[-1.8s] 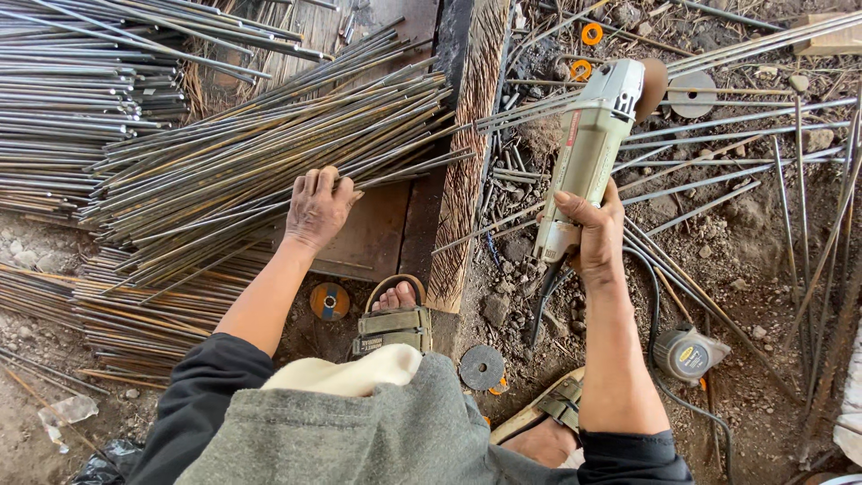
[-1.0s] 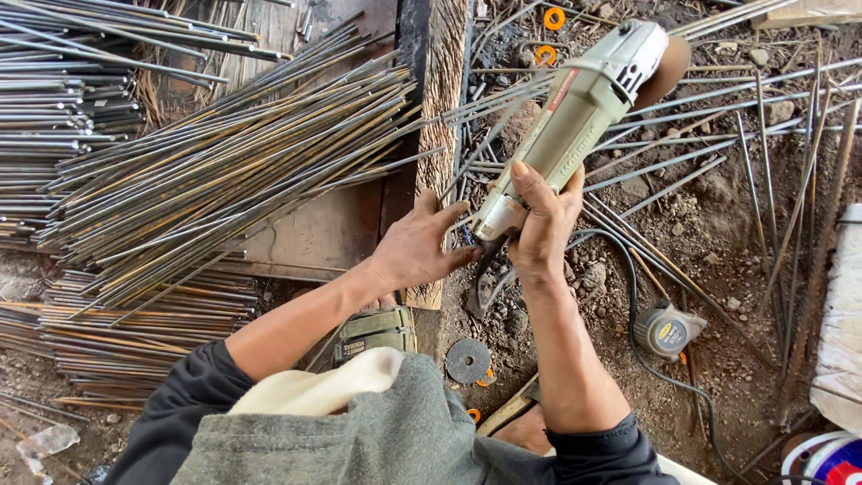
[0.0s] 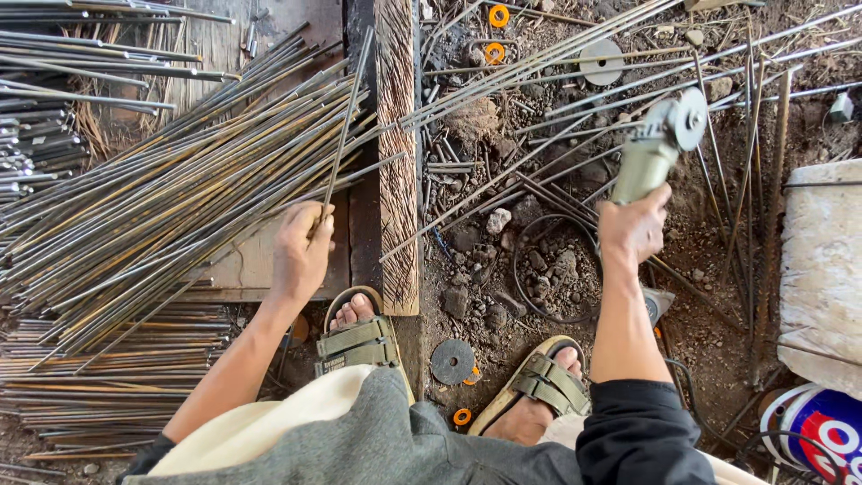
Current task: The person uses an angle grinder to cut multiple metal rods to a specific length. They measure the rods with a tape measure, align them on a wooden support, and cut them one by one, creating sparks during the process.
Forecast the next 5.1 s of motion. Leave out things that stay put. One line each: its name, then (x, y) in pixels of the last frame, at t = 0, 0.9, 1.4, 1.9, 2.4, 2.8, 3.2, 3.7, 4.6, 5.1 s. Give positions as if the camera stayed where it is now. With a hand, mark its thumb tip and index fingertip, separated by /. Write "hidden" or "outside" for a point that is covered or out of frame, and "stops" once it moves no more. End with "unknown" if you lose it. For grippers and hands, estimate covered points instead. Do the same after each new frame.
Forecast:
pale green angle grinder: (651, 159) (662, 191) (644, 204) stops
single short metal rod: (343, 137) (386, 154) (277, 138) (271, 147) (222, 192) (243, 246) (243, 246) (243, 246) (243, 246) hidden
bunch of long metal rods: (566, 48) (566, 48) (566, 48) (533, 24) (498, 74) (433, 84) (259, 174) (278, 188) (289, 183) (357, 118)
left hand: (331, 221)/(333, 210) (344, 256)/(349, 256) (316, 205)/(262, 195) (277, 137)/(238, 139) (241, 143)/(237, 160) (326, 183)/(328, 194) (378, 198)/(359, 184) (393, 199)/(357, 177) (357, 190)/(372, 198) (379, 188)/(363, 195)
right hand: (607, 208)/(667, 188) (607, 213)/(681, 216) (524, 86)/(509, 102) (524, 66)/(513, 67) (435, 157)/(431, 161) (368, 202)/(371, 188) (461, 141)/(455, 149) (482, 124)/(473, 125) (477, 111)/(475, 116) (474, 98)/(480, 112)

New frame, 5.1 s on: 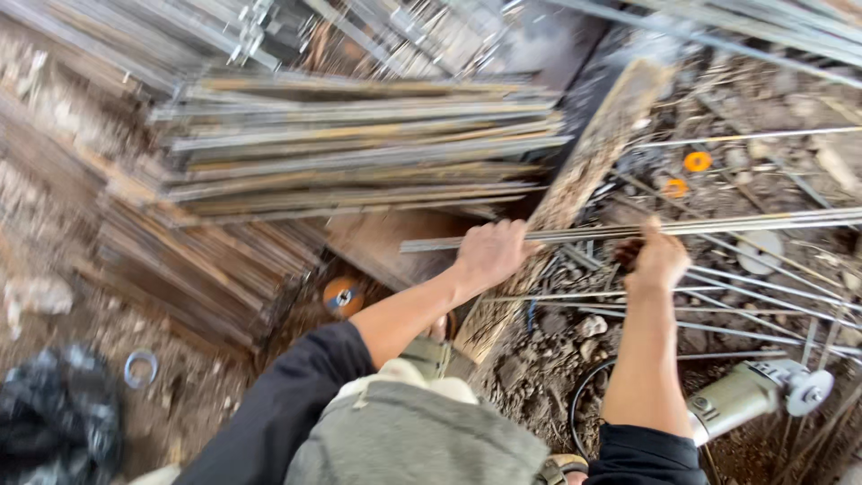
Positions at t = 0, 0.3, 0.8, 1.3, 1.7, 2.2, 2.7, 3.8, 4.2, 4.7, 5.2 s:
pale green angle grinder: (738, 397) (738, 397) (738, 397) (738, 397) (738, 397) (758, 403) (749, 406) (681, 283) (651, 262) (632, 255) (578, 244)
bunch of long metal rods: (667, 229) (702, 230) (602, 242) (594, 240) (532, 204) (548, 208) (545, 207) (572, 209) (595, 217) (595, 217) (626, 222)
left hand: (543, 247)/(516, 239) (547, 243)/(513, 245) (447, 252)/(419, 249) (520, 255)/(493, 239) (430, 212)/(397, 205) (414, 190)/(384, 184) (419, 183)/(393, 173) (445, 196)/(419, 166) (554, 329)/(545, 356) (544, 317)/(540, 335) (477, 203)/(484, 172)
right hand: (650, 218)/(646, 231) (622, 220)/(626, 231) (600, 221)/(587, 231) (571, 230)/(565, 234) (629, 252)/(624, 259) (713, 385)/(773, 436) (692, 404)/(768, 435) (623, 302)/(671, 286) (588, 280)/(646, 275) (570, 276)/(635, 269) (541, 287)/(594, 259)

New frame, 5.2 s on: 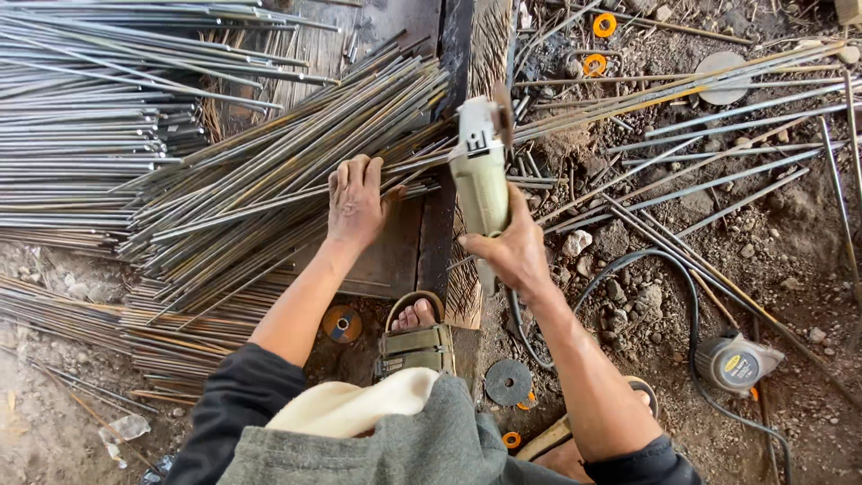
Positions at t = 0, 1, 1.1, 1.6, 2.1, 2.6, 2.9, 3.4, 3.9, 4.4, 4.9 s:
pale green angle grinder: (480, 182) (466, 190) stops
bunch of long metal rods: (517, 135) (503, 140) (504, 140) (497, 142) stops
left hand: (392, 191)/(379, 161) (400, 178)/(382, 181) stops
right hand: (460, 242)/(507, 186) (448, 243)/(490, 188) (449, 245)/(490, 190) (454, 249)/(486, 191) (450, 249)/(488, 194) (454, 249)/(486, 199) (449, 247)/(485, 199) (452, 248)/(483, 200) stops

